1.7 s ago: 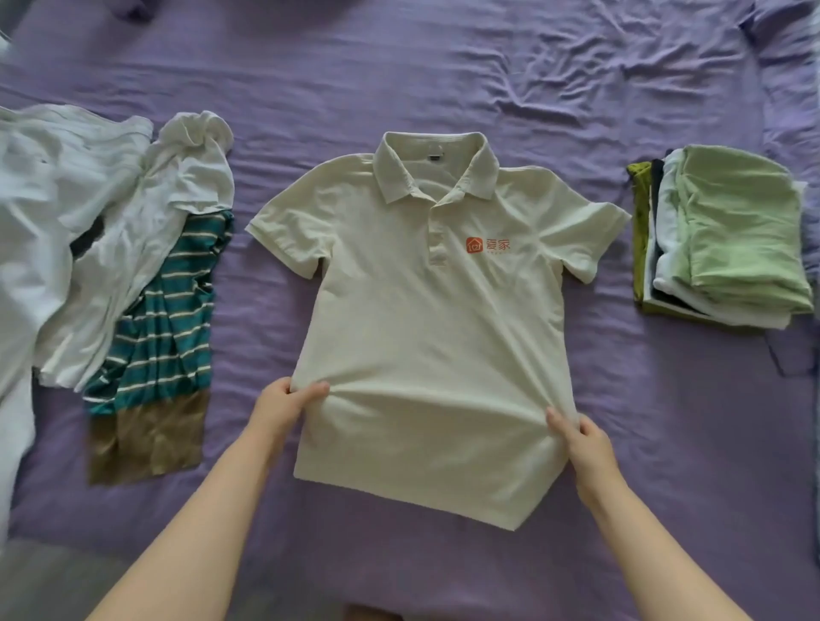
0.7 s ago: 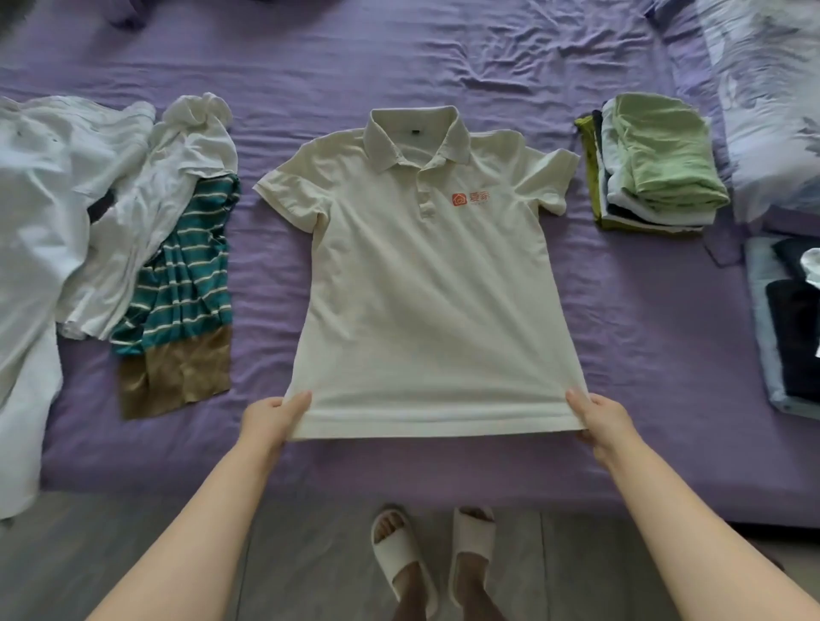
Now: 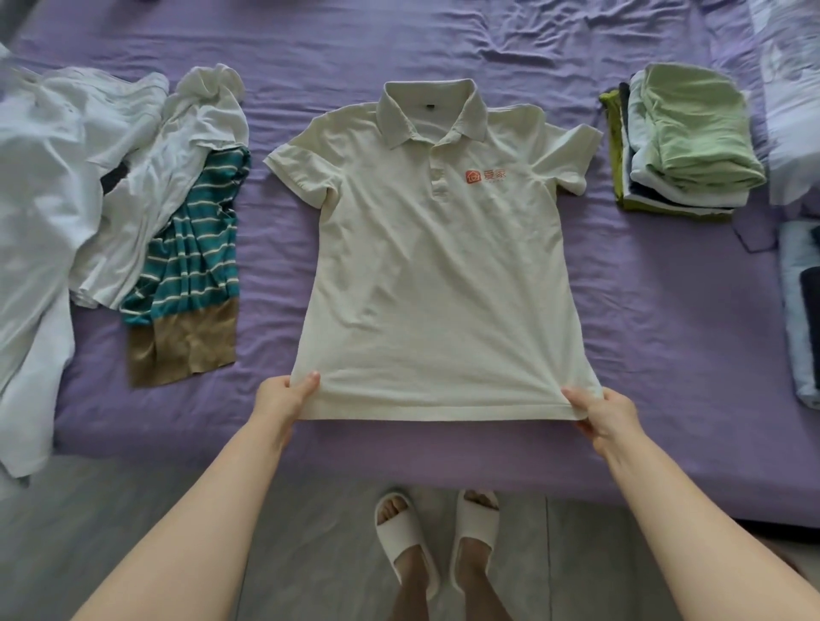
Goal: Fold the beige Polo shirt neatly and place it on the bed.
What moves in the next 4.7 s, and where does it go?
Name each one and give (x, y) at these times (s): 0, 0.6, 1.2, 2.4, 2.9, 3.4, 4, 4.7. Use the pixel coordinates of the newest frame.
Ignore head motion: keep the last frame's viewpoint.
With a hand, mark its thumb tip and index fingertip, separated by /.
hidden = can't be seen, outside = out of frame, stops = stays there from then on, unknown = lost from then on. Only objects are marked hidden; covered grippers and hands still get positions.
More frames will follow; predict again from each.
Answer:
beige polo shirt: (442, 252) (436, 253) (431, 256) (442, 246) (414, 216) (399, 158) (398, 169) (429, 208)
left hand: (317, 374)/(315, 386) (308, 383)/(290, 385) (314, 370)/(301, 376) (335, 225)/(317, 241) (300, 173)/(294, 186) (304, 137)/(285, 136) (286, 157)/(284, 154) (361, 167)/(357, 153)
right hand: (559, 392)/(566, 387) (527, 395)/(540, 374) (418, 391)/(415, 357) (411, 237)/(406, 219) (342, 148)/(343, 129) (325, 129)/(325, 108) (337, 140)/(334, 113) (419, 223)/(406, 195)

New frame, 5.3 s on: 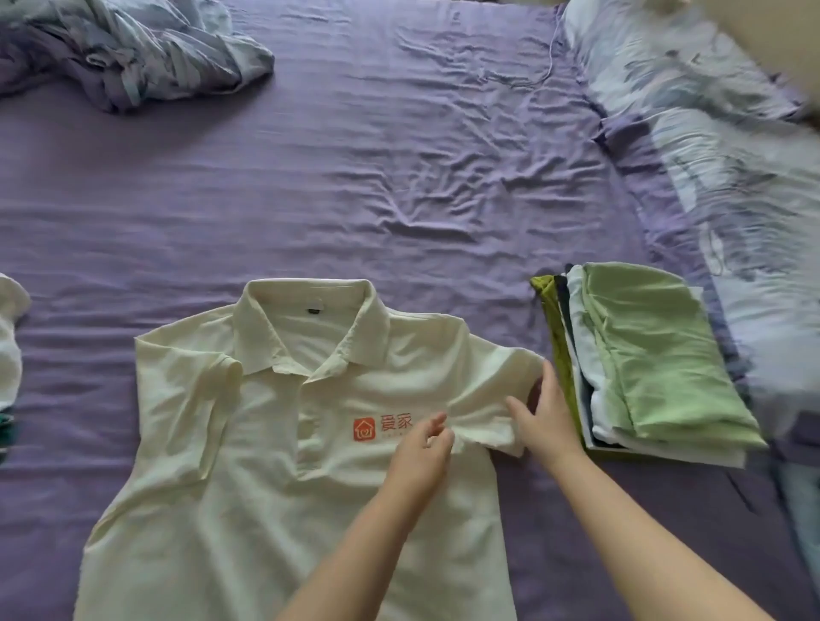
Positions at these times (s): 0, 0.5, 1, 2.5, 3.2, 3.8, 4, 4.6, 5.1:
beige polo shirt: (307, 512) (321, 490) (323, 486) outside (299, 552) (279, 416) (301, 414) (290, 407) (293, 418)
left hand: (448, 434)/(446, 414) (437, 331)/(440, 290) (439, 346)/(447, 336) outside (71, 592)/(72, 566) (95, 340)/(104, 315) (148, 316)/(139, 304) (367, 359)/(364, 354) (375, 381)/(371, 363)
right hand: (505, 403)/(537, 361) (505, 375)/(517, 376) (491, 368)/(511, 343) outside (393, 579)/(386, 577) (330, 290)/(337, 292) (331, 299)/(345, 289) (407, 380)/(404, 371) (438, 369)/(458, 365)

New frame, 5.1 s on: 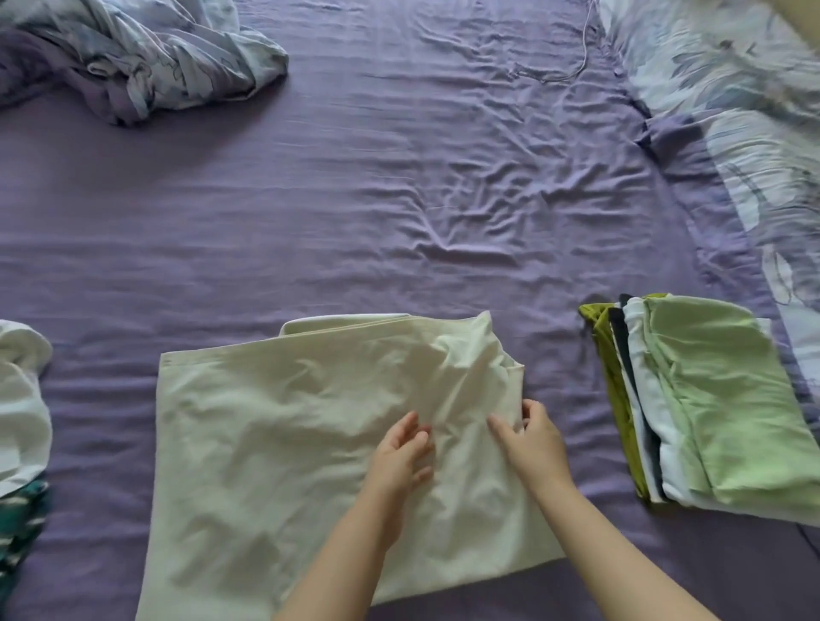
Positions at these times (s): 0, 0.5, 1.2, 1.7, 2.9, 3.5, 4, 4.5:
beige polo shirt: (340, 467) (255, 484) (259, 481) (270, 582) outside outside outside (818, 471)
left hand: (429, 435)/(420, 410) (312, 393)/(347, 388) (194, 537)/(157, 502) outside outside outside/(335, 620) outside (791, 406)/(773, 417)
right hand: (490, 414)/(509, 407) (332, 452)/(340, 359) (324, 519)/(326, 471) (390, 605)/(371, 604) outside outside/(424, 588) outside outside

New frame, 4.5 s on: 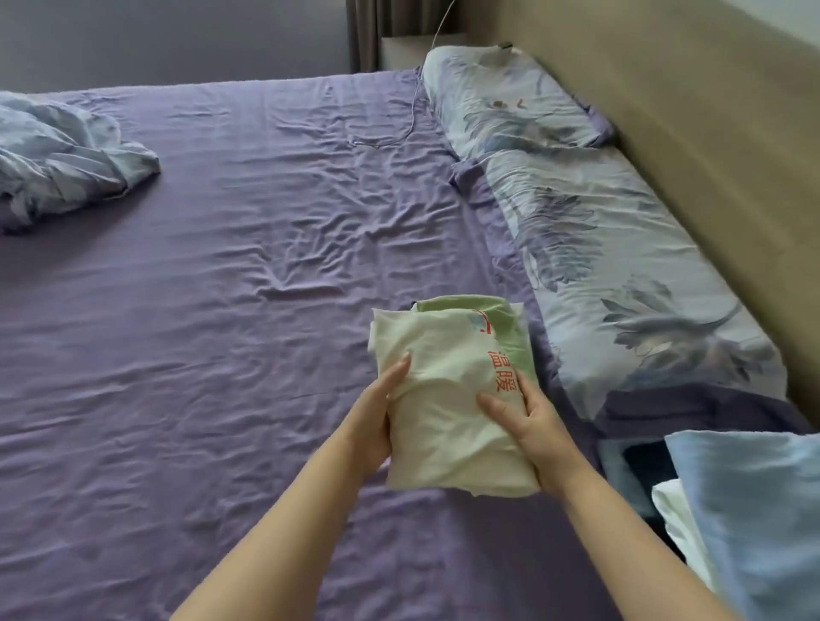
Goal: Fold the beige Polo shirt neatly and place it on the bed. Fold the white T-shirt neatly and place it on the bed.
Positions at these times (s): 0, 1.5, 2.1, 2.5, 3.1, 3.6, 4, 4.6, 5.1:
beige polo shirt: (451, 399) (487, 342) stops
left hand: (413, 357)/(437, 370) outside unknown
right hand: (477, 398)/(485, 365) outside/(305, 568) unknown

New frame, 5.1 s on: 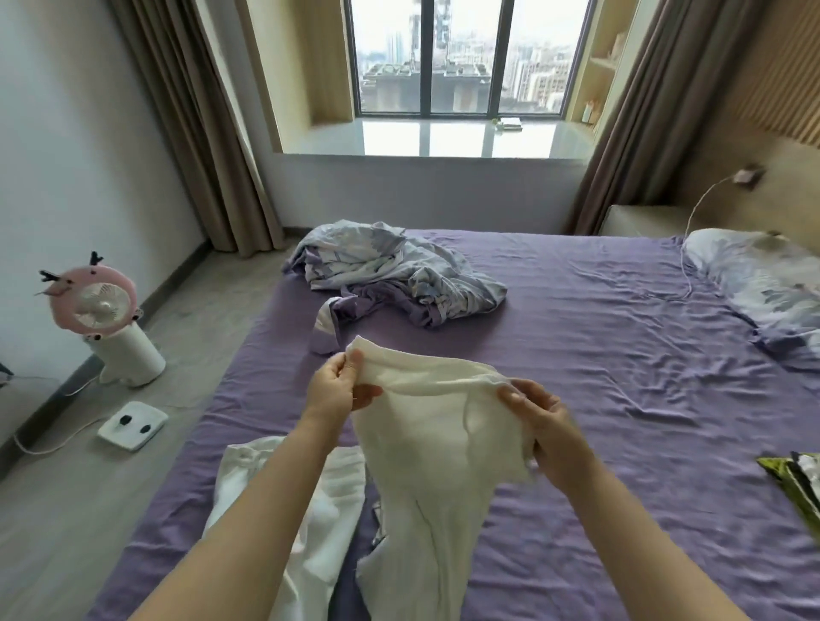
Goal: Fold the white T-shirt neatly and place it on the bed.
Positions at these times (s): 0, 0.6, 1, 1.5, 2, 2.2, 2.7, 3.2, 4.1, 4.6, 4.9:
white T-shirt: (433, 467) (697, 585) outside outside outside outside outside outside outside outside outside
left hand: (356, 347)/(370, 361) (679, 274)/(715, 291) outside outside unknown
right hand: (500, 392)/(494, 387) (761, 450)/(798, 347) outside outside outside outside outside outside outside unknown

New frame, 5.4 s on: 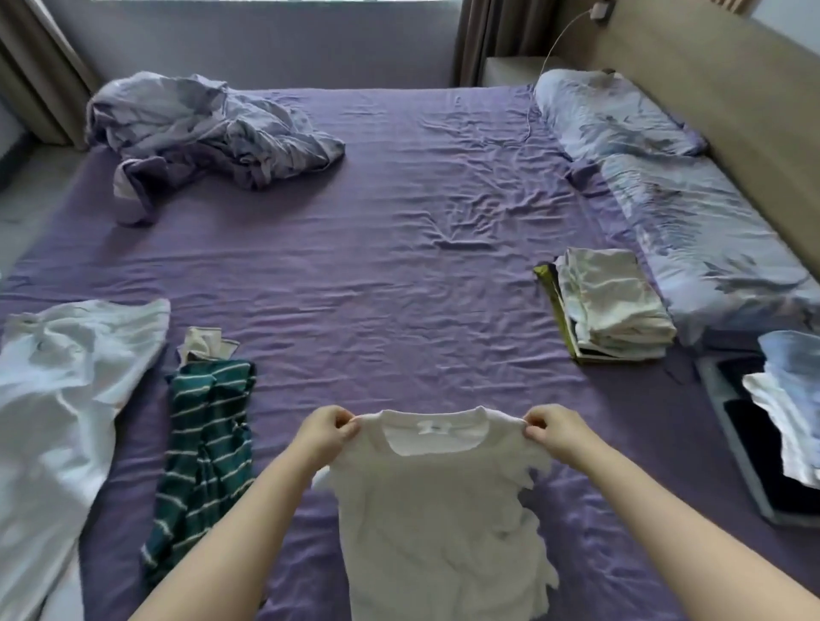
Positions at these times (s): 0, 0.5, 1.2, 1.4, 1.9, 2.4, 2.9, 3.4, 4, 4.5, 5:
white T-shirt: (442, 525) (428, 456) (436, 382) (428, 375) (448, 370) (435, 371) (433, 367) (422, 395) (406, 390) (408, 391) (422, 425)
left hand: (357, 422)/(357, 432) (349, 364)/(358, 363) (423, 331)/(425, 319) (467, 325)/(473, 320) (490, 316)/(488, 322) (486, 341)/(492, 332) (467, 335)/(466, 330) (374, 364)/(372, 352) (304, 361)/(303, 366) (302, 358)/(288, 359) (352, 393)/(340, 377)
right hand: (525, 429)/(523, 432) (480, 356)/(474, 354) (498, 331)/(503, 316) (498, 347)/(500, 336) (515, 332)/(520, 321) (513, 343)/(525, 317) (475, 331)/(484, 298) (450, 350)/(439, 329) (348, 351)/(344, 338) (338, 367)/(341, 339) (442, 462)/(435, 437)

